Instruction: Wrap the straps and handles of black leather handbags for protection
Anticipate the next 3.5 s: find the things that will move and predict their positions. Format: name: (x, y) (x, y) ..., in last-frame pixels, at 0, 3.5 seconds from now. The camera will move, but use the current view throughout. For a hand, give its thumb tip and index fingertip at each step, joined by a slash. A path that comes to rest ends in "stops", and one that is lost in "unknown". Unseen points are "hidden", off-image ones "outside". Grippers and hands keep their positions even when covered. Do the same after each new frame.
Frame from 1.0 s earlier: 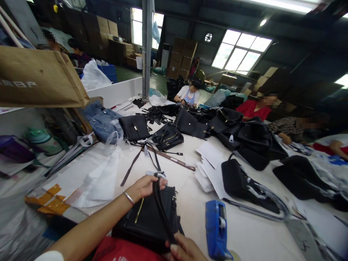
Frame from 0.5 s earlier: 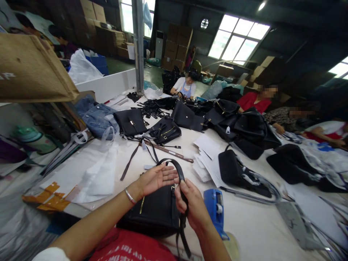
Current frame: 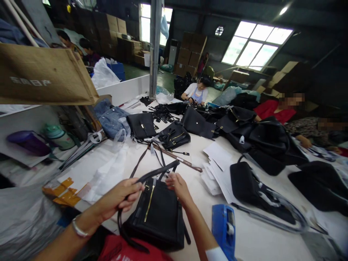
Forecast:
left hand: (143, 185)/(145, 191) (104, 184)/(110, 182)
right hand: (172, 177)/(171, 177) (109, 189)/(118, 196)

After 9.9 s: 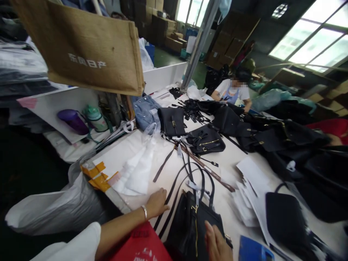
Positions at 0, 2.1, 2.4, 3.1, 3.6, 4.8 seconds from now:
clear plastic strap sleeve: hidden (154, 175) (145, 182) (152, 197) (153, 189) (148, 187)
left hand: (169, 209)/(167, 197) (147, 153)/(147, 153) unknown

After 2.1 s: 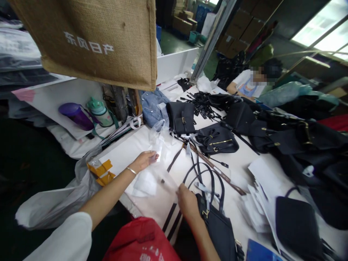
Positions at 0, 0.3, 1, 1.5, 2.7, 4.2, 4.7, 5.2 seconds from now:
black leather handbag with gold zipper and long straps: (212, 231) (212, 231) (212, 231) (212, 231) (208, 234) (212, 238) (215, 231) (218, 228)
clear plastic strap sleeve: (164, 178) (155, 184) (162, 201) (163, 193) (159, 191) (166, 197) (171, 198) (162, 187)
right hand: (179, 193)/(177, 193) (183, 200)/(182, 201) (172, 216)/(170, 213) (171, 194)/(171, 191) (179, 210)/(177, 206) (180, 201)/(179, 200) (174, 201)/(172, 194) (177, 194)/(177, 199)

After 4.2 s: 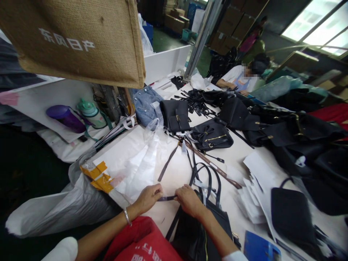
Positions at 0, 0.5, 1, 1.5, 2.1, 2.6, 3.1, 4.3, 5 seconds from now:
black leather handbag with gold zipper and long straps: (202, 232) (204, 224) (205, 222) (204, 221) (200, 213) (197, 218) (197, 218) (197, 218) (200, 224)
clear plastic strap sleeve: (160, 196) (166, 196) (156, 186) (188, 163) (178, 160) (175, 162) stops
clear plastic strap sleeve: hidden hidden hidden hidden hidden (140, 184) (150, 186) (159, 197) (152, 196)
left hand: (162, 194)/(162, 197) (167, 194)/(167, 196) (145, 183)/(148, 192) (193, 159)/(193, 156) (137, 184)/(134, 179) (130, 175)/(129, 179) (151, 181)/(150, 182) (158, 201)/(159, 201) (156, 200)/(155, 201)
right hand: (175, 199)/(175, 197) (169, 198)/(167, 192) (171, 192)/(171, 197) (178, 177)/(178, 182) (177, 174)/(181, 174) (152, 180)/(152, 189) (151, 182)/(151, 187) (162, 197)/(164, 201) (173, 212)/(173, 214)

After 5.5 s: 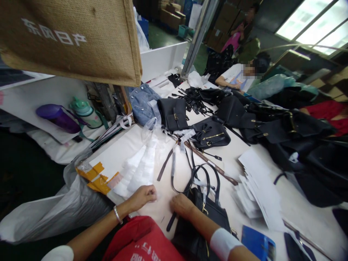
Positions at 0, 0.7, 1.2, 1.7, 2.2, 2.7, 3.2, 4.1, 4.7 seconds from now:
black leather handbag with gold zipper and long straps: (201, 223) (198, 224) (201, 221) (203, 217) (207, 213) (214, 209) (218, 204) (223, 191) (219, 190)
clear plastic strap sleeve: (173, 163) (173, 163) (173, 163) (173, 163) (173, 163) (173, 163) (173, 163) (173, 163) (175, 155)
clear plastic strap sleeve: (153, 193) (149, 191) (150, 191) (152, 195) (156, 198) (158, 201) (165, 198) (165, 185) (153, 178)
left hand: (154, 199)/(154, 198) (150, 196)/(149, 197) (150, 195)/(150, 195) (154, 194)/(155, 196) (159, 196)/(159, 197) (161, 199)/(161, 199) (168, 195)/(167, 197) (173, 184)/(172, 187) (166, 177)/(165, 181)
right hand: (173, 205)/(173, 206) (176, 205)/(174, 202) (179, 194)/(175, 194) (177, 196)/(172, 194) (179, 195)/(177, 195) (182, 197)/(179, 197) (177, 198)/(175, 191) (182, 189)/(181, 191) (174, 168)/(175, 167)

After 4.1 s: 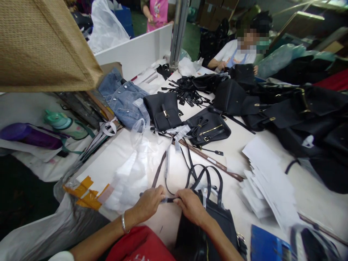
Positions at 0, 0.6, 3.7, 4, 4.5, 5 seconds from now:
black leather handbag with gold zipper and long straps: (208, 231) (208, 222) outside outside outside outside
clear plastic strap sleeve: (167, 162) (169, 158) outside (160, 255) (151, 243) (146, 226)
clear plastic strap sleeve: (155, 197) (143, 189) outside outside outside (139, 243)
left hand: (164, 195)/(164, 199) (157, 187)/(157, 190) unknown
right hand: (175, 201)/(175, 202) (167, 173)/(170, 171) outside outside (182, 255)/(184, 243) (171, 236)/(174, 225)

